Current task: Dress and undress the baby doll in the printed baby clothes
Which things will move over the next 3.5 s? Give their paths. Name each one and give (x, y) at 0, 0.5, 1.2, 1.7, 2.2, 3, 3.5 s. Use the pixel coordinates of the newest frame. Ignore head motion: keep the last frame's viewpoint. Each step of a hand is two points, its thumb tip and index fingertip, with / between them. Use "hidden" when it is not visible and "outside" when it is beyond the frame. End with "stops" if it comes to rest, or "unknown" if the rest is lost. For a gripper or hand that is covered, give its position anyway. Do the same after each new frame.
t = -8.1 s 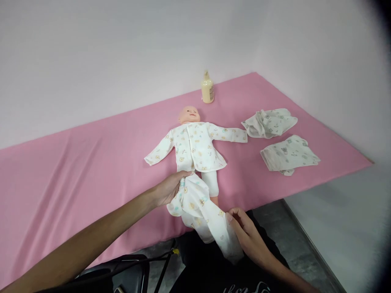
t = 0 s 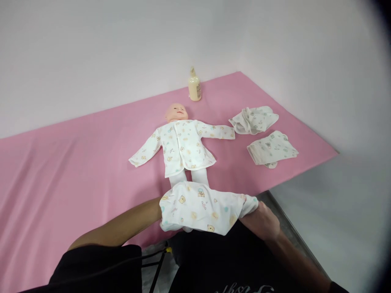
white baby pants with yellow print: hidden (201, 208) (201, 209) (199, 212) (188, 218) (195, 219) (199, 217)

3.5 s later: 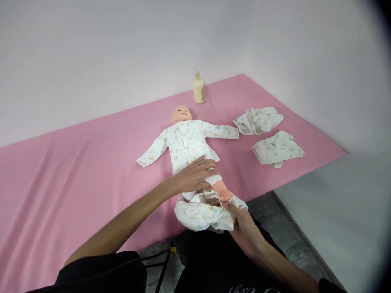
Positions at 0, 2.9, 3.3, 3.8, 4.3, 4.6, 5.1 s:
white baby pants with yellow print: (205, 213) (216, 206) (211, 203) (208, 204) (207, 203) (204, 197) (205, 197)
left hand: (211, 185)/(220, 176) (203, 181)/(210, 178) (200, 178)/(206, 174) (194, 188)/(193, 181) (178, 198)/(178, 200) (169, 181)/(168, 182) (175, 178)/(171, 175)

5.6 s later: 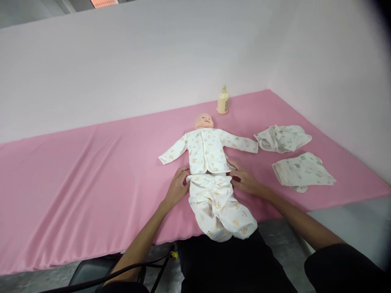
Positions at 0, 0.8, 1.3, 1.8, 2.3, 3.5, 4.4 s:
white baby shirt with yellow print: (206, 151) (206, 151) (205, 149) (205, 143) stops
left hand: (192, 178)/(193, 178) (189, 175)/(187, 176) (195, 166)/(186, 173) (189, 146)/(183, 151) (189, 177)/(192, 165) (191, 171)/(187, 171) (185, 168)/(185, 167)
right hand: (230, 179)/(229, 181) (229, 171)/(228, 166) (226, 161)/(224, 162) (228, 143)/(224, 143) (225, 162)/(228, 161) (224, 162)/(224, 161) (226, 152)/(224, 151)

